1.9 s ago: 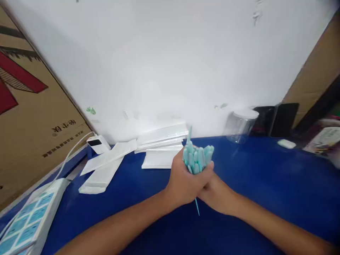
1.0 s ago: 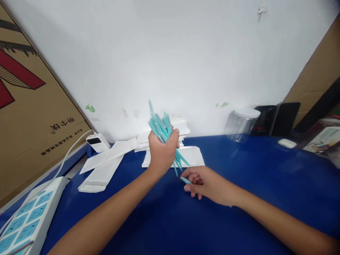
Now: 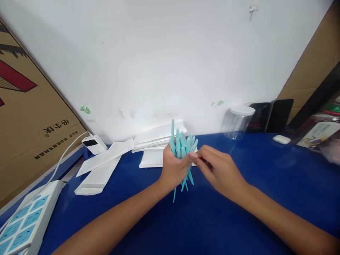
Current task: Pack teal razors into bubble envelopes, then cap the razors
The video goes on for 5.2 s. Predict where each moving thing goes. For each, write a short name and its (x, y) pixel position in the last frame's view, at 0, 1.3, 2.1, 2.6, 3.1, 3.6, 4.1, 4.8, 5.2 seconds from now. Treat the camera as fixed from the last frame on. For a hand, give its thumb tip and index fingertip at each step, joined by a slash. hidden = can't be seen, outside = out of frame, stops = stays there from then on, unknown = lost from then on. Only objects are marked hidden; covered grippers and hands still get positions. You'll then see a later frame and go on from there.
bunch of teal razors: (182, 152) (170, 145) (191, 162) (190, 163) (192, 166) (190, 166) (194, 166) (215, 144) (221, 151)
left hand: (201, 149)/(188, 153) (191, 142)/(180, 140) (209, 169)/(197, 151) (207, 167)/(196, 152) (210, 174)/(199, 160) (211, 172)/(195, 157) (218, 173)/(204, 157) (200, 159)/(189, 147) (193, 167)/(192, 164)
right hand: (195, 158)/(200, 168) (183, 185)/(176, 169) (175, 174)/(173, 158) (177, 191)/(171, 164) (184, 188)/(174, 177) (183, 186)/(176, 173) (178, 177)/(174, 170) (219, 153)/(218, 156) unknown

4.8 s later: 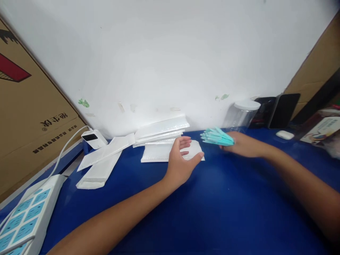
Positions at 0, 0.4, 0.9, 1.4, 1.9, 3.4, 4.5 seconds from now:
bunch of teal razors: (219, 138) (225, 145) (231, 152) (234, 154) (228, 155) (228, 150) (228, 150)
white bubble envelope: (166, 152) (166, 152) (166, 152) (166, 152) (183, 153) (184, 158) (159, 152)
left hand: (204, 153)/(193, 141) (196, 161)/(196, 158) (233, 193)/(216, 159) (221, 165)/(215, 164) (197, 161)/(193, 153) (170, 175)/(177, 152) (138, 129)/(135, 127)

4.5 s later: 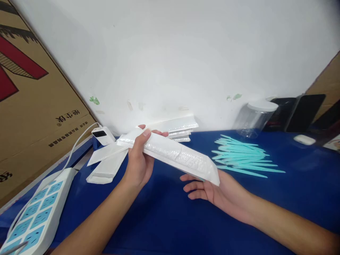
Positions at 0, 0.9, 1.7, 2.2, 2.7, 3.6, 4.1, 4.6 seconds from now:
white bubble envelope: (170, 153) (169, 139) (152, 119) (148, 117) (147, 117) (161, 118) (137, 121) (133, 174)
small bunch of teal razors: hidden (209, 183) (210, 154) (227, 152) (239, 151) hidden hidden hidden
single teal razor: hidden hidden hidden (211, 175) (211, 175) (208, 178) (232, 145) hidden
left hand: (150, 128)/(145, 127) (148, 88)/(154, 103) (126, 85)/(127, 93) (121, 92)/(122, 99) (121, 91)/(121, 98) (134, 101)/(142, 102) (109, 111)/(115, 105) (143, 125)/(143, 130)
right hand: (198, 165)/(185, 166) (202, 165)/(189, 177) (207, 163)/(218, 170) unknown

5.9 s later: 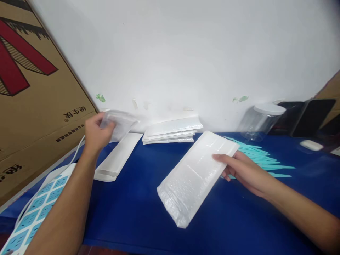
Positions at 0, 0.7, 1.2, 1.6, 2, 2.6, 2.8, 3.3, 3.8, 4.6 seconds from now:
white bubble envelope: (197, 177) (197, 180) (196, 181) (198, 180) (196, 181) (178, 161) (147, 136) (120, 153) (118, 156) (120, 153)
white bubble envelope: (118, 124) (119, 152) (115, 146) (111, 141) (113, 152) (118, 153) (118, 153) hidden hidden hidden
left hand: (114, 123)/(114, 121) (120, 140)/(121, 142) unknown
right hand: (209, 155)/(211, 159) (209, 157)/(211, 162) (208, 158)/(212, 164) (209, 158)/(213, 165) (208, 158)/(214, 167) (211, 151)/(208, 160) (209, 156)/(207, 163) (208, 162)/(205, 169) (208, 164)/(205, 172) (206, 165)/(205, 174)

